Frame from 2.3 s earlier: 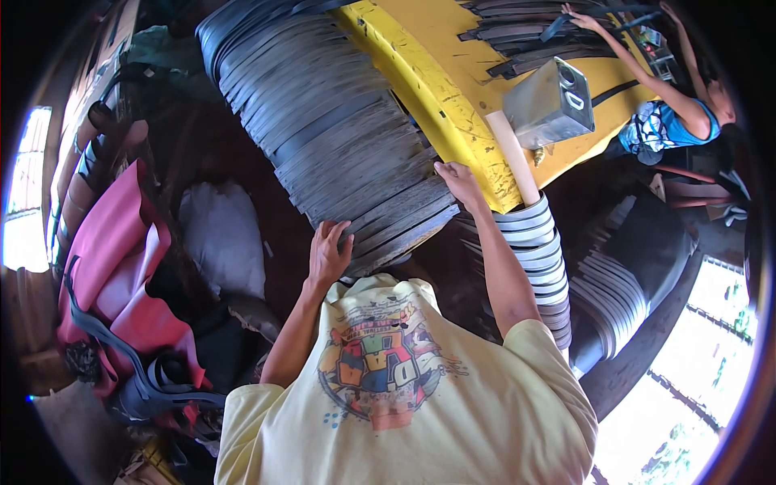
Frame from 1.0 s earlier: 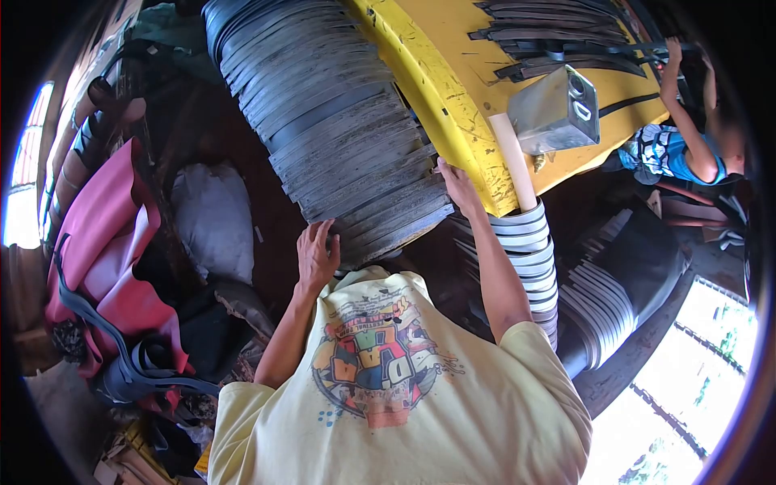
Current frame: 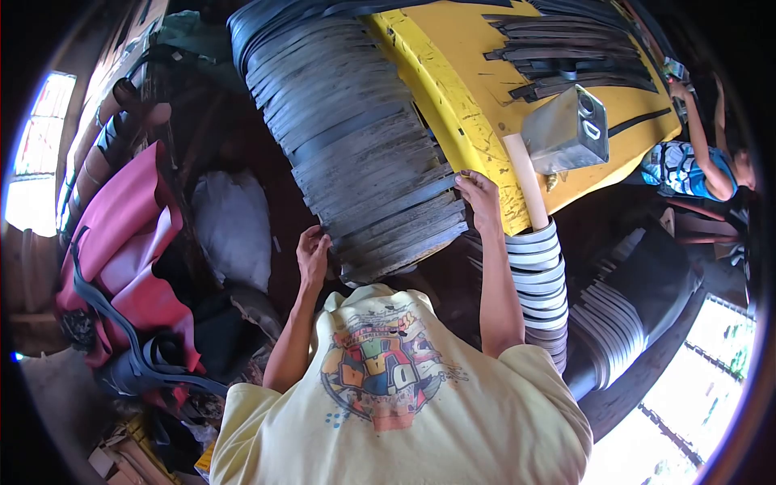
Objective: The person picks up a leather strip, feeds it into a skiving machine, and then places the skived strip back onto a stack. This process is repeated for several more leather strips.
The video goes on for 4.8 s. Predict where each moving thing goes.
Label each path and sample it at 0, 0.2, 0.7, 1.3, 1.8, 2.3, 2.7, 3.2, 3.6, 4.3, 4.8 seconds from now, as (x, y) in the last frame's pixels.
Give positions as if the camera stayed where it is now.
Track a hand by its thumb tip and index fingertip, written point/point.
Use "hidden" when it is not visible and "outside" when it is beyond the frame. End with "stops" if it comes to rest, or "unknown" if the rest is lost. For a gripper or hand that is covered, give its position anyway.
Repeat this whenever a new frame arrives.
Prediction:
dark leather strip: (392, 206) (393, 208) (384, 258) outside outside outside outside (436, 480) (465, 477) outside outside
left hand: (326, 235)/(320, 227) (325, 237)/(323, 229) (309, 246)/(313, 240) (367, 337)/(377, 351) (476, 437)/(478, 432) (482, 466)/(487, 460) (479, 462)/(485, 454) (476, 450)/(481, 438) (486, 454)/(490, 448) outside outside
right hand: (457, 179)/(458, 174) (460, 178)/(459, 170) (523, 260)/(512, 240) outside (416, 482)/(418, 478) (414, 472)/(433, 475) (417, 467)/(427, 472) (429, 459)/(440, 465) (430, 461)/(440, 467) (427, 463)/(438, 468) outside/(451, 474)

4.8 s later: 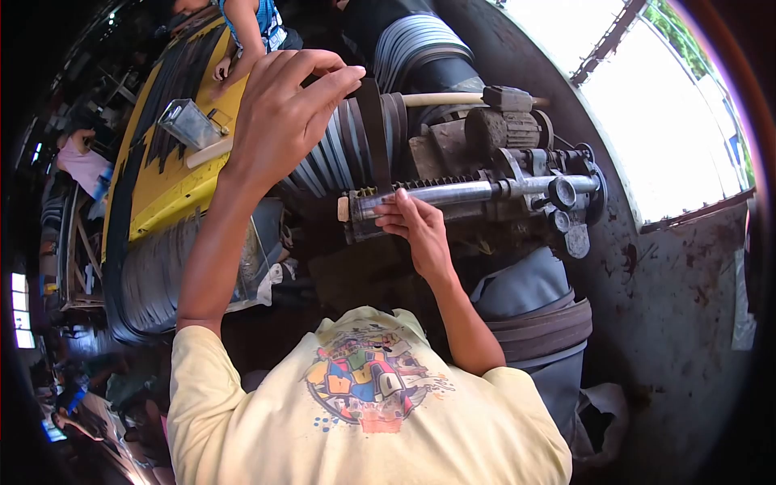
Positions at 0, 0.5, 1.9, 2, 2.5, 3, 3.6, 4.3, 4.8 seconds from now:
dark leather strip: (375, 133) (269, 228) (203, 254) (208, 252) (205, 241) (209, 251) (215, 250) stops
left hand: (343, 93)/(361, 73) (217, 293)/(216, 288) (205, 292)/(198, 293) (210, 286)/(203, 289) (208, 277)/(203, 281) (212, 289)/(205, 292) (217, 297)/(213, 300) (211, 307)/(218, 306) (208, 305)/(215, 305)
right hand: (403, 193)/(384, 202) (331, 133)/(306, 161) (187, 204)/(190, 203) (189, 204)/(193, 203) (185, 194)/(188, 194) (191, 204)/(194, 202) (192, 197)/(204, 201) (191, 202)/(201, 205) (201, 207)/(202, 206)

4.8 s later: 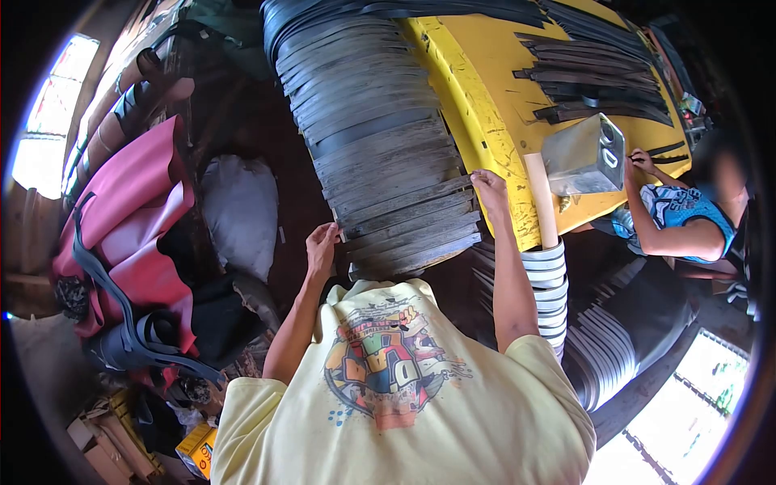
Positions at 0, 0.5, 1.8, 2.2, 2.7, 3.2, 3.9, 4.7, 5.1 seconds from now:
dark leather strip: (406, 202) (408, 201) (406, 188) (399, 197) (400, 375) (405, 464) (407, 473) (461, 460) (467, 480)
left hand: (335, 224)/(337, 223) (336, 222)/(339, 223) (336, 211)/(337, 213) (334, 211)/(333, 201) (367, 349)/(379, 327) (363, 470)/(382, 471) (467, 479)/(476, 471) (482, 458)/(488, 451) outside
right hand: (470, 175)/(471, 172) (473, 177)/(472, 176) (468, 162)/(472, 158) (468, 173)/(469, 165) (409, 469)/(474, 422) (379, 471)/(393, 479) (395, 473)/(403, 481) (412, 461)/(424, 467) (411, 464)/(422, 469)

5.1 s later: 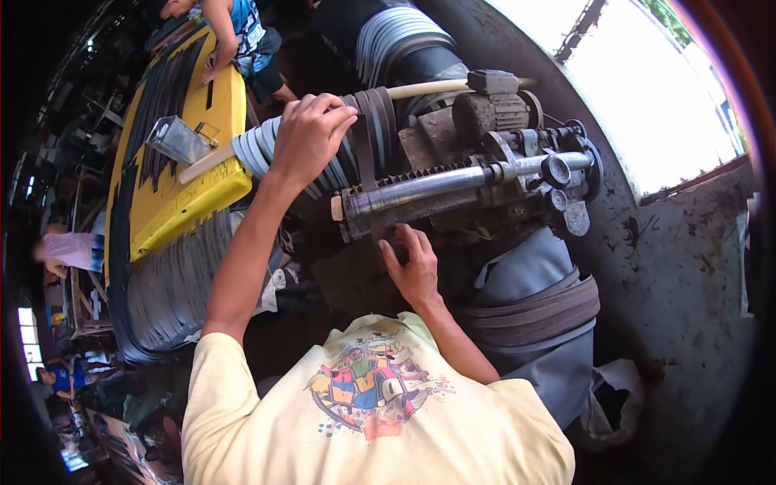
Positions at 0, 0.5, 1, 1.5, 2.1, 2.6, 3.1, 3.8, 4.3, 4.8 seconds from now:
dark leather strip: (365, 160) (312, 194) (234, 272) (172, 303) (194, 275) (197, 271) (203, 270) hidden hidden hidden
dark leather strip: hidden hidden hidden hidden hidden hidden (198, 270) (169, 283) (135, 329) (202, 271)
left hand: (351, 121)/(352, 111) (277, 212)/(289, 202) (221, 328)/(206, 322) (188, 347)/(179, 342) (205, 311)/(200, 313) (211, 313)/(207, 317) (212, 317)/(212, 321) (190, 310)/(178, 317) (141, 322)/(132, 316) (179, 293)/(180, 239)
right hand: (386, 245)/(399, 228) (379, 189)/(342, 206) (253, 184)/(242, 206) (152, 249)/(159, 261) (172, 229)/(181, 229) (174, 223)/(183, 223) (184, 223)/(194, 220) (149, 257)/(148, 253) (135, 326)/(129, 309) (229, 300)/(220, 280)

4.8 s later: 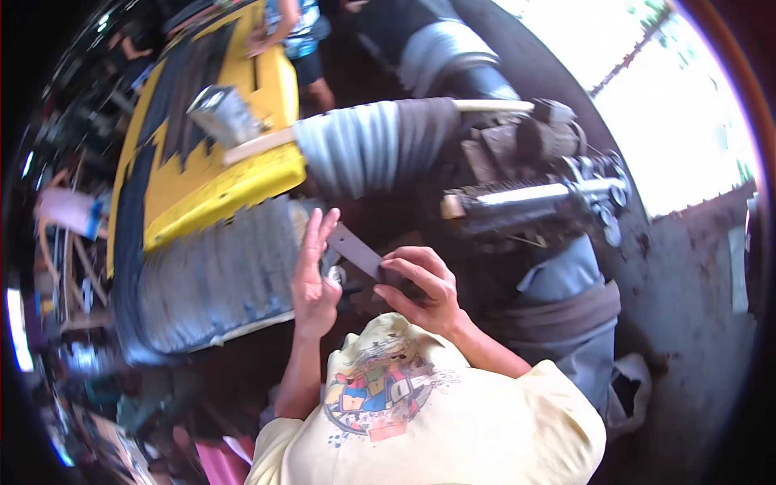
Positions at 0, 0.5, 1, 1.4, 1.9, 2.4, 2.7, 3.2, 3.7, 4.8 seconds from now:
dark leather strip: (361, 255) (509, 246) (504, 231) (508, 174) (534, 167) (506, 232) (444, 247) (259, 295) (236, 276) (238, 265)
left hand: (338, 280)/(317, 214) (481, 172)/(472, 166) (488, 181)/(475, 178) (501, 149)/(502, 139) (536, 164)/(556, 153) (499, 282)/(522, 291) (399, 319)/(392, 312) (270, 352)/(242, 354) (237, 327)/(226, 328) (252, 319)/(250, 322)
right hand: (382, 291)/(384, 266) (509, 267)/(519, 253) (499, 239)/(510, 223) (502, 244)/(512, 231) (533, 207)/(504, 215) (524, 152)/(484, 171) (485, 144)/(457, 161) (252, 193)/(245, 213) (211, 210)/(215, 212) (209, 216)/(221, 217)

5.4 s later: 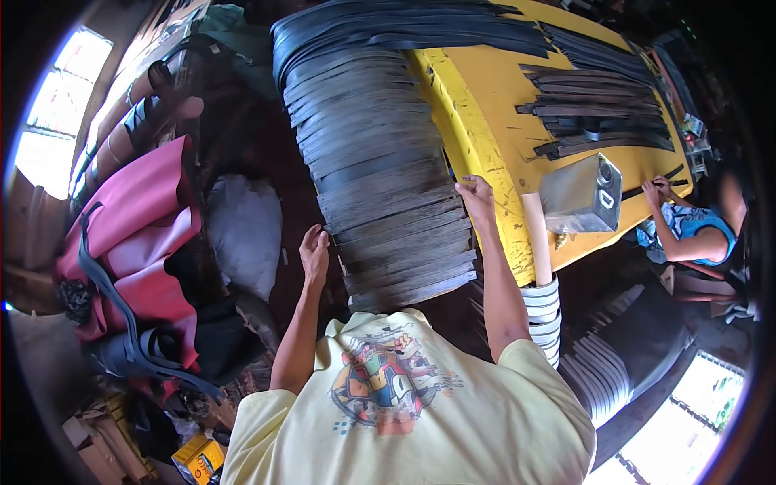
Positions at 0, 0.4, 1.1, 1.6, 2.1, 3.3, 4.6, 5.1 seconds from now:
dark leather strip: (393, 204) (385, 205) (321, 443) (387, 438) outside outside outside (372, 364)
left hand: (324, 231)/(320, 224) (323, 228)/(323, 222) (329, 436)/(339, 431) (418, 445)/(419, 440) outside outside (358, 468)/(363, 478) (307, 353)/(315, 331)
right hand: (455, 184)/(461, 179) (435, 187)/(440, 176) outside/(369, 484) (372, 433)/(387, 428) outside (401, 484)/outside outside (452, 397)/(436, 371)

